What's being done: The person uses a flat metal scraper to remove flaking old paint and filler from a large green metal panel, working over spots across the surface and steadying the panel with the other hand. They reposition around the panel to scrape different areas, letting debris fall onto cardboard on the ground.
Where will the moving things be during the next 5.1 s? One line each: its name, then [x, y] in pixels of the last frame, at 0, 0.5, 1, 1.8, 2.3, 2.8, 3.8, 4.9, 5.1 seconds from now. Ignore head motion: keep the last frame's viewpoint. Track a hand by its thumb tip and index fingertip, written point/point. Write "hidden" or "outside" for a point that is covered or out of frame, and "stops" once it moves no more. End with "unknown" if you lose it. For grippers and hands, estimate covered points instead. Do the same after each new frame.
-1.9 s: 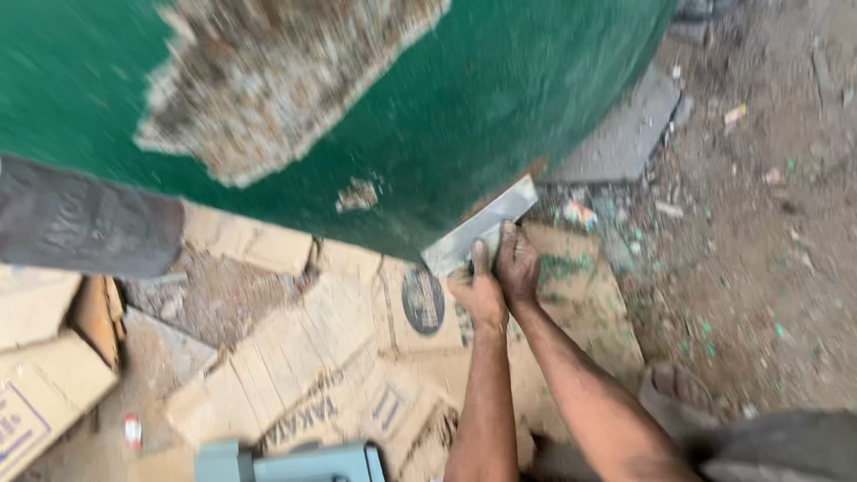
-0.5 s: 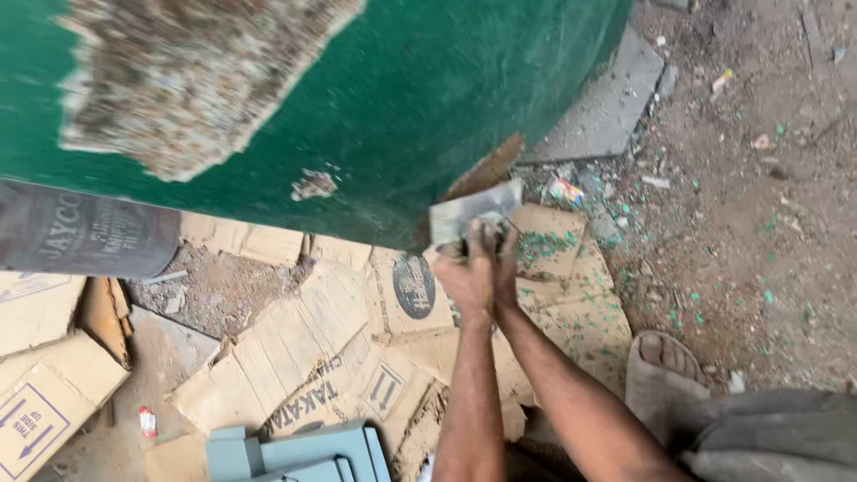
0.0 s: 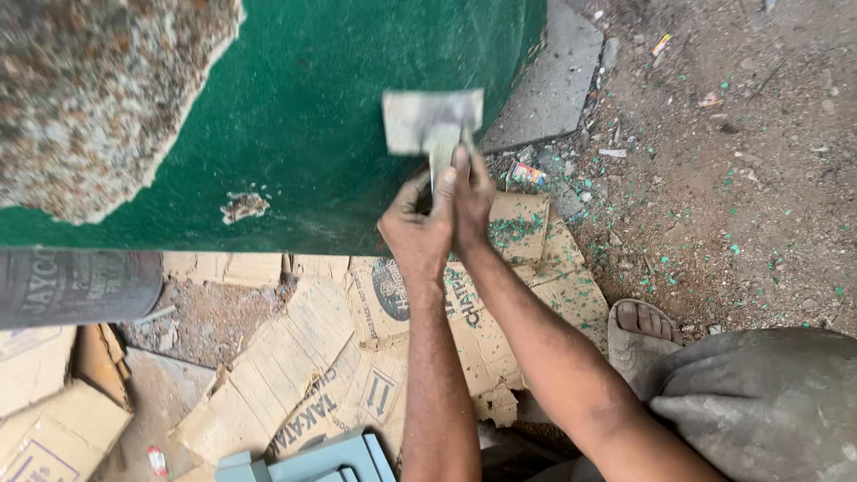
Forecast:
wide T-shaped metal scraper: [438, 133] [441, 190] [417, 198] [524, 77] [550, 145] [540, 157] [443, 38] [469, 17] [490, 38]
left hand: [436, 179]/[429, 177] [444, 189]/[432, 212] [417, 200]/[411, 226] [446, 181]/[434, 172] [439, 156]/[448, 119] [453, 201]/[448, 199] [434, 113]/[420, 84] [330, 86]/[321, 41] [47, 100]/outside
right hand: [456, 183]/[450, 166] [433, 226]/[436, 205] [441, 218]/[426, 207] [520, 125]/[531, 125] [528, 163]/[546, 153] [496, 191]/[493, 180] [442, 144]/[455, 103] [473, 98]/[462, 36] [474, 100]/[496, 64]

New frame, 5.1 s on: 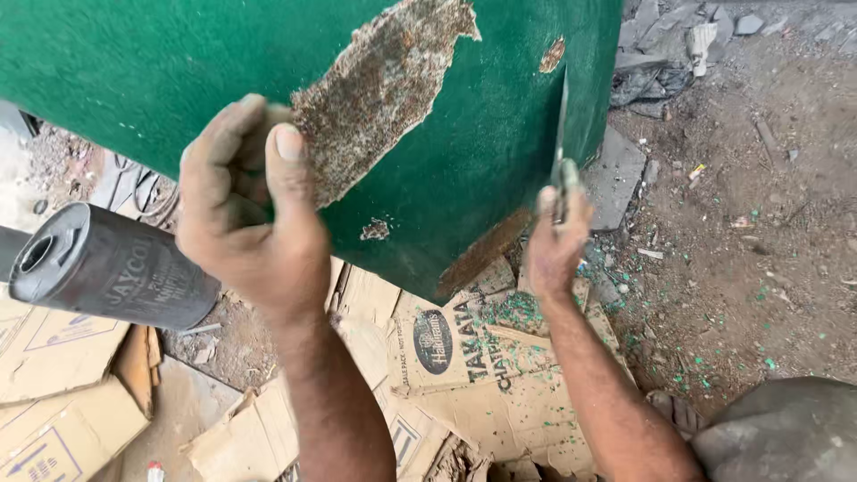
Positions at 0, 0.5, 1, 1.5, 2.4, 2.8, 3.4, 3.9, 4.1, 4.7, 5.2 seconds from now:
wide T-shaped metal scraper: [561, 147] [542, 180] [607, 265] [650, 194] [516, 222] [555, 261] [638, 316] [536, 207] [577, 268] [576, 246] [628, 276]
left hand: [308, 143]/[277, 115] [467, 180]/[503, 130] [469, 203]/[503, 165] [479, 206]/[486, 159] [235, 208]/[150, 220] [303, 225]/[270, 200] [374, 210]/[287, 218] [377, 202]/[297, 206] [383, 202]/[306, 203] stops
right hand: [542, 190]/[562, 167] [507, 254]/[531, 203] [581, 245]/[628, 250] [595, 238]/[605, 216] [474, 245]/[479, 219] [502, 243]/[504, 218] [505, 236]/[496, 224] [501, 241]/[493, 227] [498, 232]/[491, 223] [485, 225]/[481, 209] [537, 250]/[528, 210]

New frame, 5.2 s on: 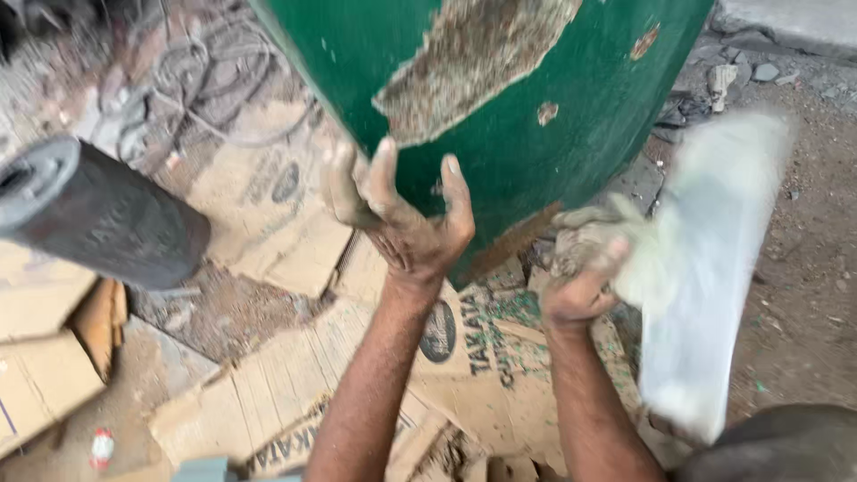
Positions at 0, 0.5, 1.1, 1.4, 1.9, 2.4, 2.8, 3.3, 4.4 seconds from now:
wide T-shaped metal scraper: [686, 268] [684, 254] [604, 262] [665, 254] [681, 177] [705, 107] outside outside outside
left hand: [440, 160]/[380, 148] [451, 155]/[406, 147] [447, 157]/[420, 148] [539, 190]/[510, 130] [511, 115]/[510, 37] outside outside outside outside
right hand: [592, 234]/[585, 195] [586, 212]/[579, 199] [552, 224]/[557, 204] [611, 246]/[609, 243] [610, 204]/[614, 184] [622, 125]/[637, 89] outside outside outside

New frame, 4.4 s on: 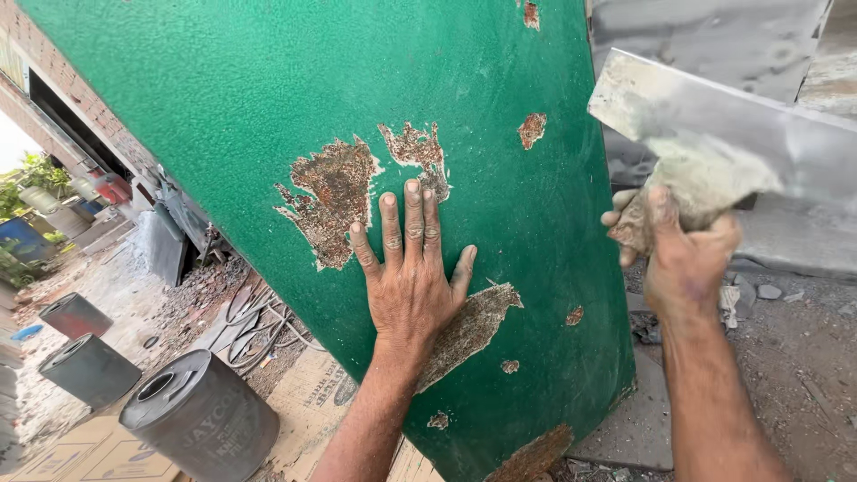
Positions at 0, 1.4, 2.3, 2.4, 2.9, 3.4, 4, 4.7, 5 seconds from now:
wide T-shaped metal scraper: [716, 161] [714, 146] [599, 143] [567, 81] [621, 132] [608, 90] [615, 65] [588, 107] [594, 18]
left hand: [470, 249]/[424, 193] [460, 252]/[410, 201] [457, 201]/[407, 141] [457, 203]/[409, 142] [456, 205]/[409, 148] [458, 202]/[412, 146] [456, 206]/[412, 149] stops
right hand: [651, 181]/[642, 177] [627, 182]/[632, 178] [578, 115]/[585, 93] [594, 103]/[606, 102] [600, 150]/[597, 145] [599, 105]/[583, 109] [616, 111]/[597, 117] [594, 127]/[576, 133] [586, 53]/[572, 63]

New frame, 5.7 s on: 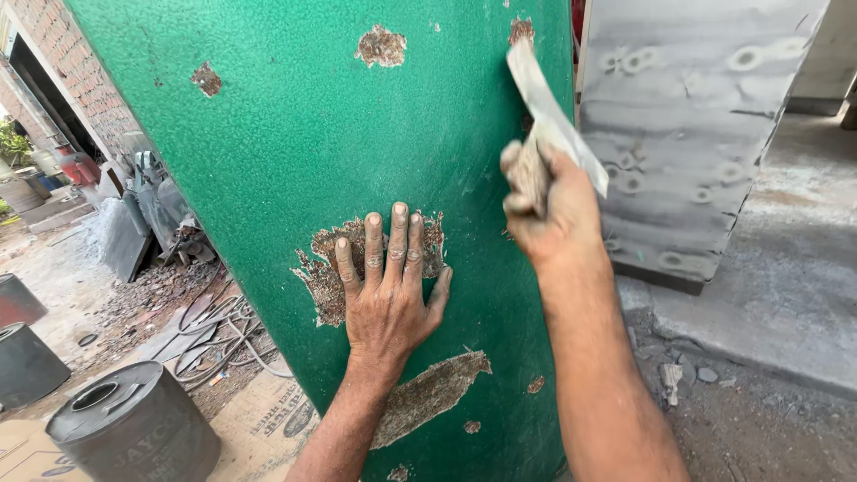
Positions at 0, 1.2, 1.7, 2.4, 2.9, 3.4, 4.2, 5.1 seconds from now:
wide T-shaped metal scraper: [552, 127] [605, 124] [610, 53] [533, 117] [420, 157] [430, 121] [516, 132] [547, 447]
left hand: [444, 271]/[411, 216] [444, 270]/[414, 219] [446, 270]/[416, 218] [451, 264]/[422, 214] [459, 277]/[439, 230] [457, 272]/[440, 225] [479, 317]/[467, 262] [513, 437]/[515, 419]
right hand: [546, 129]/[537, 121] [584, 140]/[597, 125] [590, 93]/[611, 75] [529, 149]/[535, 113] [465, 149]/[434, 123] [465, 141]/[440, 84] [518, 162]/[519, 141] [570, 452]/[561, 428]

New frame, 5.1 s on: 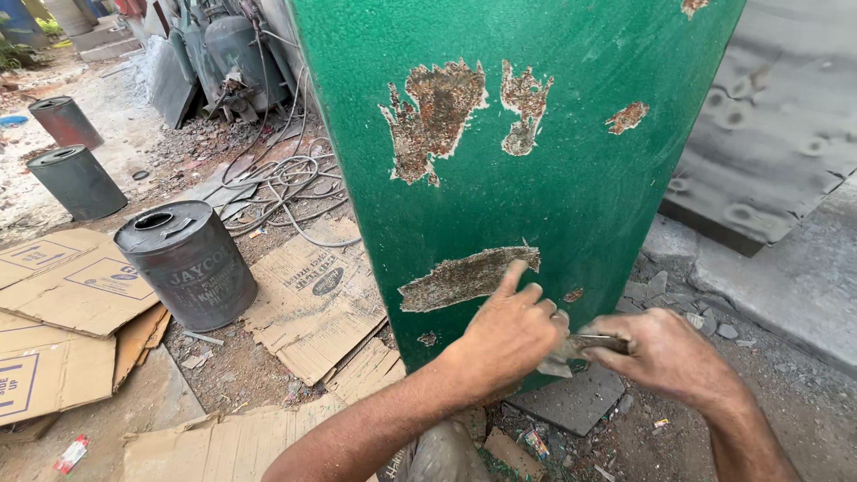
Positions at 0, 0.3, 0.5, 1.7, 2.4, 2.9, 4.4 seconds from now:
wide T-shaped metal scraper: [573, 348] [581, 330] [528, 300] [517, 237] [555, 220] [568, 234] [507, 183]
left hand: [545, 331]/[551, 317] [540, 333]/[548, 319] [527, 337]/[538, 307] [523, 203]/[501, 221] [562, 176]/[539, 201] [568, 205]/[535, 222] [529, 251]/[541, 219]
right hand: [593, 357]/[589, 336] [597, 349]/[607, 339] [567, 354]/[577, 343] [512, 267]/[498, 251] [548, 246]/[534, 231] [570, 263]/[566, 247] [523, 180]/[533, 166]

